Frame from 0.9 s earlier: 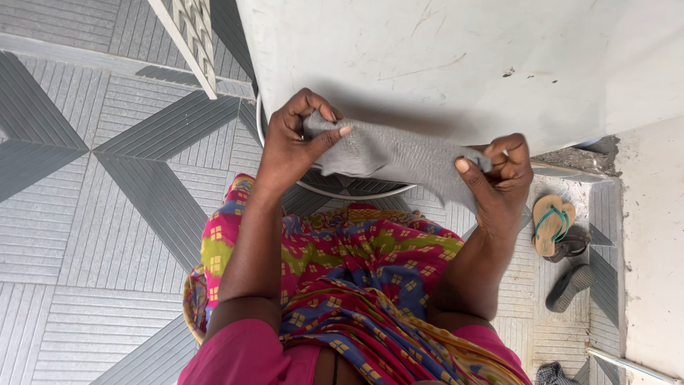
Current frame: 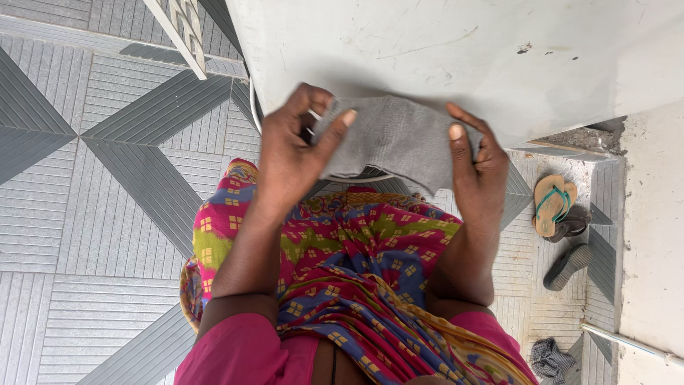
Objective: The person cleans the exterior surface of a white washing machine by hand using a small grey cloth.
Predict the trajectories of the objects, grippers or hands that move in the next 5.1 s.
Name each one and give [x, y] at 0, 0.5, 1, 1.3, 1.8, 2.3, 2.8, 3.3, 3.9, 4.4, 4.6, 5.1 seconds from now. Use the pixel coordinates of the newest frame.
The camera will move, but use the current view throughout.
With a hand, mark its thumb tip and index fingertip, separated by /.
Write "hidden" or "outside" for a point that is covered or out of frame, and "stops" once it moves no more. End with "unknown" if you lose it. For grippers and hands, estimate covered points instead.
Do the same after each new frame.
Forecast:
small grey cloth: [389, 141] [403, 134] [676, 141] outside [452, 94] [588, 107] [602, 102] [411, 99] [611, 102] [401, 93] [308, 47] [418, 101]
left hand: [350, 120]/[338, 115] [424, 175]/[425, 137] [333, 115]/[328, 81] [350, 102]/[336, 62] [359, 102]/[341, 60] [356, 108]/[336, 59] [363, 104]/[342, 61] [360, 107]/[342, 63] [369, 117]/[351, 75] [398, 160]/[392, 94] [337, 105]/[310, 46] [411, 150]/[433, 117]
right hand: [451, 132]/[449, 113] [461, 151]/[427, 120] [665, 186]/[665, 162] [636, 137]/outside [440, 125]/[432, 95] [516, 120]/[575, 121] [516, 124]/[582, 114] [372, 135]/[392, 103] [521, 122]/[582, 106] [456, 133]/[454, 116] [544, 116]/[603, 99] [513, 125]/[594, 101]

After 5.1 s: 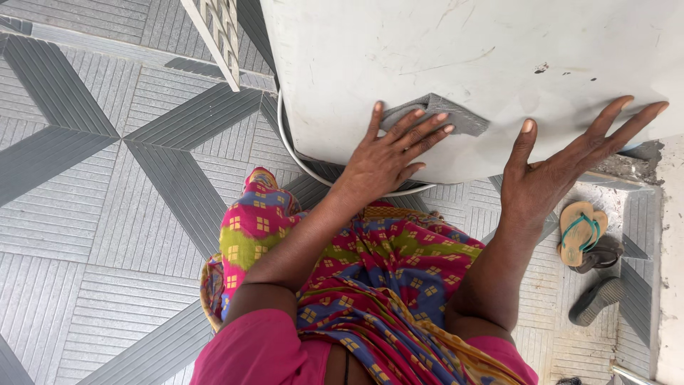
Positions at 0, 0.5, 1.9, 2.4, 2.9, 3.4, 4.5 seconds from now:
small grey cloth: [436, 115] [401, 93] [528, 103] outside [353, 112] hidden [511, 25]
left hand: [427, 163]/[450, 131] [420, 149]/[414, 101] [343, 113]/[327, 62] [322, 111]/[306, 56] [276, 103]/[268, 67] [273, 102]/[264, 69] [332, 120]/[307, 63]
right hand: [530, 144]/[614, 123] [480, 141]/[513, 117] [447, 129]/[501, 108] [403, 41]/outside [329, 147]/[321, 117] [304, 34]/[310, 1] [463, 32]/outside

